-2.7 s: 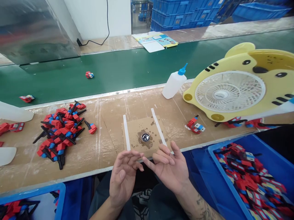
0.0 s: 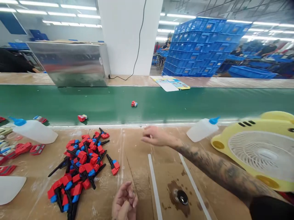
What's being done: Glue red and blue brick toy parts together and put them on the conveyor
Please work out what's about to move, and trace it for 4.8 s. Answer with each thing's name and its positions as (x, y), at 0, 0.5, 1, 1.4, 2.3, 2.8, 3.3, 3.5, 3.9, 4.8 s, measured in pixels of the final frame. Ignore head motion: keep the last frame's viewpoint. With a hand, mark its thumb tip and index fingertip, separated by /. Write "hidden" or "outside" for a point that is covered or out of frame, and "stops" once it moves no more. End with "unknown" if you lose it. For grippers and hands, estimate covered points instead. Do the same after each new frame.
red brick toy body with blue and white face: (134, 104) (136, 104) (183, 144) (231, 178) (237, 179) (272, 207) (280, 210) (272, 207) (247, 202) (172, 127)
red and blue brick part with black rod: (114, 166) (114, 166) (114, 166) (123, 170) (156, 184) (210, 218) (213, 208) (211, 190) (207, 189) (143, 121)
right hand: (142, 139)/(146, 141) (138, 106)/(136, 106) (174, 143)/(171, 136) (209, 163)/(194, 160) (214, 168)/(198, 158) (229, 197)/(210, 175) (231, 214)/(213, 184) (221, 213)/(206, 182) (204, 207)/(198, 178) (155, 143)/(155, 130)

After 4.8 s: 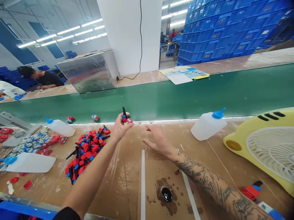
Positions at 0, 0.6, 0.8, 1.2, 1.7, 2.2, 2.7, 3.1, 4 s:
red brick toy body with blue and white face: (128, 122) (116, 112) (117, 118) stops
red brick toy body with blue and white face: (128, 114) (128, 114) (142, 119) (157, 142) (197, 185) (191, 193) (190, 195) (208, 200) (208, 203)
red and blue brick part with black rod: (124, 118) (118, 108) (163, 111) stops
red and blue brick part with black rod: hidden hidden (106, 132) (112, 133) (121, 135) (139, 157) (159, 198) (171, 205) (170, 181)
left hand: (133, 123)/(126, 113) (122, 118)/(118, 109) (112, 122)/(110, 118) (114, 131)/(112, 128) (124, 135)/(122, 135) (138, 159)/(144, 153) (153, 200)/(166, 198) (162, 203)/(174, 210) (164, 187)/(165, 174)
right hand: (143, 139)/(144, 126) (128, 118)/(127, 114) (141, 121)/(141, 118) (159, 133)/(158, 134) (198, 171)/(191, 159) (199, 194)/(189, 173) (191, 197)/(187, 174) (188, 203)/(188, 176) (181, 208)/(187, 183)

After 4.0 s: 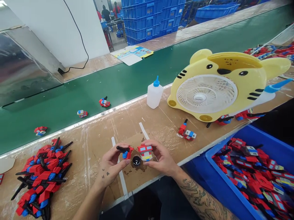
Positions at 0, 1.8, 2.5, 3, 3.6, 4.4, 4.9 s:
red brick toy body with blue and white face: (146, 153) (77, 105) (86, 107) (115, 94) stops
red brick toy body with blue and white face: (82, 114) (82, 114) (114, 108) (135, 139) (138, 136) (149, 144) (154, 147)
red and blue brick part with black rod: (126, 152) (71, 101) (86, 100) (113, 90) stops
red and blue brick part with black rod: hidden hidden hidden (37, 148) (46, 136) (128, 181) (136, 169)
left hand: (129, 159)/(128, 148) (95, 109)/(87, 102) (105, 110)/(99, 101) (59, 142)/(59, 138) (69, 133)/(68, 130) (124, 171)/(135, 167) (131, 167)/(139, 161)
right hand: (144, 164)/(144, 145) (110, 120)/(110, 115) (112, 114)/(112, 106) (142, 134)/(136, 128) (146, 135)/(138, 127) (149, 151)/(150, 134) (154, 156)/(153, 139)

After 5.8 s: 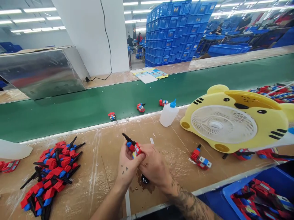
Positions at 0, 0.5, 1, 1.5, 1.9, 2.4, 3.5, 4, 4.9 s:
red brick toy body with blue and white face: (137, 150) (105, 117) (118, 116) (127, 113) stops
red brick toy body with blue and white face: (112, 116) (115, 115) (138, 124) (165, 150) (164, 153) (171, 151) (165, 156) (168, 163) (159, 163)
red and blue brick part with black rod: (130, 145) (96, 109) (116, 107) (147, 109) stops
red and blue brick part with black rod: hidden hidden hidden hidden (74, 137) (125, 152) (143, 184) (148, 183) (136, 167)
left hand: (143, 153)/(135, 142) (110, 122)/(106, 112) (124, 116)/(120, 105) (87, 138)/(85, 134) (83, 137)/(80, 142) (126, 156)/(128, 149) (138, 185)/(150, 182) (144, 184)/(155, 183) (139, 174)/(136, 161)
right hand: (138, 159)/(138, 149) (117, 120)/(114, 112) (136, 128)/(139, 119) (170, 145)/(164, 142) (169, 147)/(163, 143) (177, 148)/(167, 145) (167, 146)/(158, 147) (168, 153)/(163, 155) (169, 148)/(156, 150)

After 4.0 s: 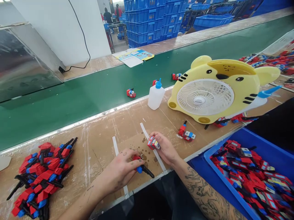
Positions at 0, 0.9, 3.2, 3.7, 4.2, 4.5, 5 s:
red brick toy body with blue and white face: (154, 144) (146, 144) hidden hidden hidden hidden hidden
red and blue brick part with black rod: (139, 164) (126, 153) hidden hidden hidden (110, 135) (114, 141)
left hand: (136, 166)/(145, 163) (129, 160)/(125, 147) unknown
right hand: (156, 134)/(152, 137) (155, 129)/(144, 133) outside unknown

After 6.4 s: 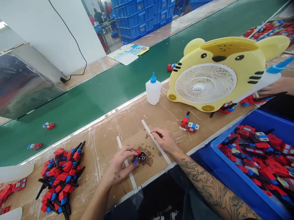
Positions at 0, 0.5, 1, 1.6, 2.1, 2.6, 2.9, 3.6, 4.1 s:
red brick toy body with blue and white face: (34, 146) (34, 146) (34, 146) (63, 135) (142, 124) (134, 132) (132, 134) (103, 156) (103, 153)
red and blue brick part with black rod: (137, 157) (112, 135) (112, 134) (112, 134) (111, 140) (118, 145) (120, 141) (96, 149) (101, 141)
left hand: (134, 162)/(139, 155) (111, 139)/(113, 132) unknown
right hand: (153, 133)/(150, 135) (134, 131)/(134, 132) (47, 146)/(46, 141) (34, 154)/(27, 150) (137, 129)/(133, 121) (136, 134)/(132, 128) (129, 142)/(127, 129) (127, 129)/(128, 116) (139, 118)/(140, 116)

